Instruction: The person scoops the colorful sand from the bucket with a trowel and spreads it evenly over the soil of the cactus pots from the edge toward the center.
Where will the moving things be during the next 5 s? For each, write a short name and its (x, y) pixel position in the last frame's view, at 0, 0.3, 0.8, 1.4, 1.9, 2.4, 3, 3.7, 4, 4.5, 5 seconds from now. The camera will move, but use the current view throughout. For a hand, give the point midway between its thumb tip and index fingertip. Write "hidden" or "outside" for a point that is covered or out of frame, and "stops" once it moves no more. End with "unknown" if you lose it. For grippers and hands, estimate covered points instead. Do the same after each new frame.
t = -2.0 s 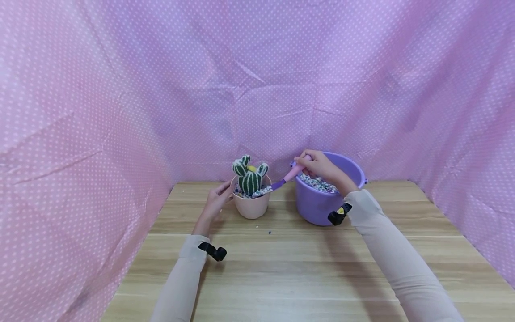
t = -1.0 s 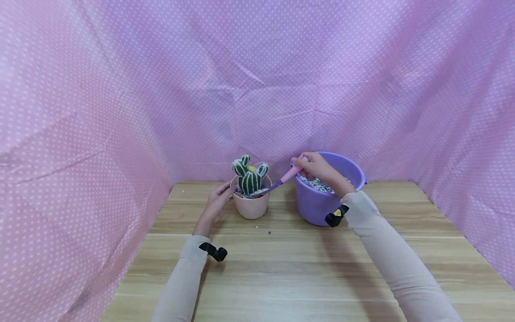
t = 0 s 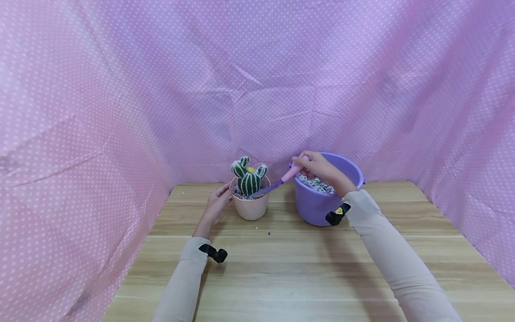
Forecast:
purple trowel with pink handle: (281, 182) (287, 176) (317, 163) (343, 167) (334, 170) (331, 174) (331, 177) (334, 178) (337, 177) (336, 175) (337, 171)
left hand: (230, 186) (229, 184) (232, 163) (298, 175) stops
right hand: (295, 163) (304, 158) (338, 148) (359, 148) (344, 153) (341, 160) (343, 165) (351, 164) (355, 165) (355, 163) (358, 160)

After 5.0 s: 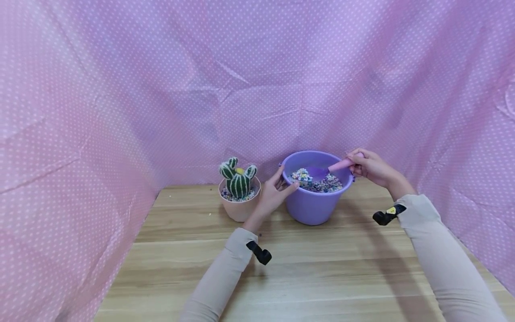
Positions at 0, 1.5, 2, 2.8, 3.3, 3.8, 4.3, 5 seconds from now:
purple trowel with pink handle: (327, 170) (292, 167) (277, 175) (270, 179) (269, 181) (269, 185) stops
left hand: (289, 174) (215, 176) (210, 185) (221, 186) (221, 186) (221, 190) stops
right hand: (348, 158) (314, 151) (296, 158) (287, 163) (283, 164) (282, 167) stops

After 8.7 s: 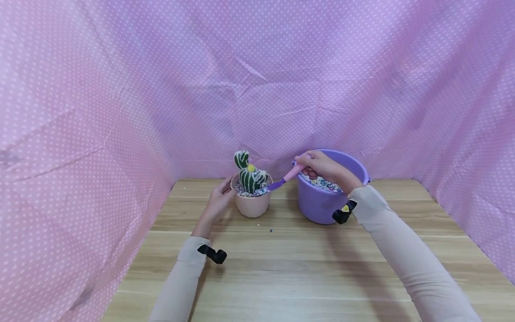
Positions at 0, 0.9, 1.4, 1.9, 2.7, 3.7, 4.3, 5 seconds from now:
purple trowel with pink handle: (282, 181) (283, 181) (283, 181) (284, 180) (285, 179) (290, 179) (344, 152) (351, 162)
left hand: (232, 183) (232, 183) (232, 182) (232, 184) (233, 180) (231, 182) (275, 172) (302, 169)
right hand: (295, 166) (296, 167) (296, 166) (296, 165) (297, 163) (306, 161) (367, 138) (350, 146)

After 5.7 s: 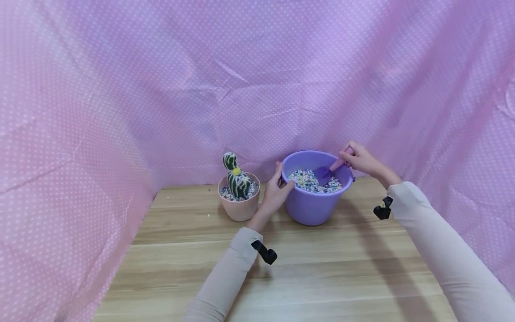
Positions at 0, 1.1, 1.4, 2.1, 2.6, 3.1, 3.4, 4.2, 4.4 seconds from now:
purple trowel with pink handle: (331, 170) (328, 171) (327, 171) (327, 168) (329, 169) (334, 164) (336, 161) (321, 157) (305, 162)
left hand: (287, 171) (286, 172) (286, 172) (287, 171) (286, 171) (287, 172) (286, 172) (238, 169) (214, 176)
right hand: (341, 156) (341, 157) (341, 158) (341, 159) (345, 158) (353, 152) (358, 148) (342, 143) (324, 147)

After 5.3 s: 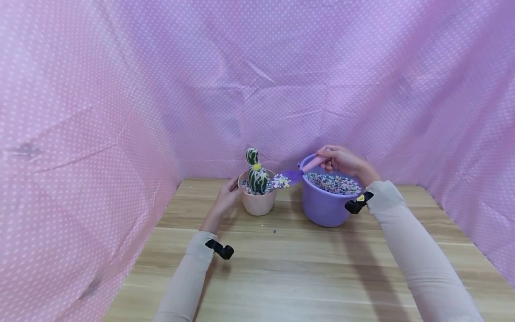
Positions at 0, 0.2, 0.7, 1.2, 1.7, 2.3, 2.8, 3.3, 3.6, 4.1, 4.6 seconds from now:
purple trowel with pink handle: (301, 172) (300, 171) (297, 170) (295, 171) (294, 171) (293, 172) stops
right hand: (317, 156) (315, 156) (310, 155) (308, 155) (308, 156) (306, 157) (303, 158) stops

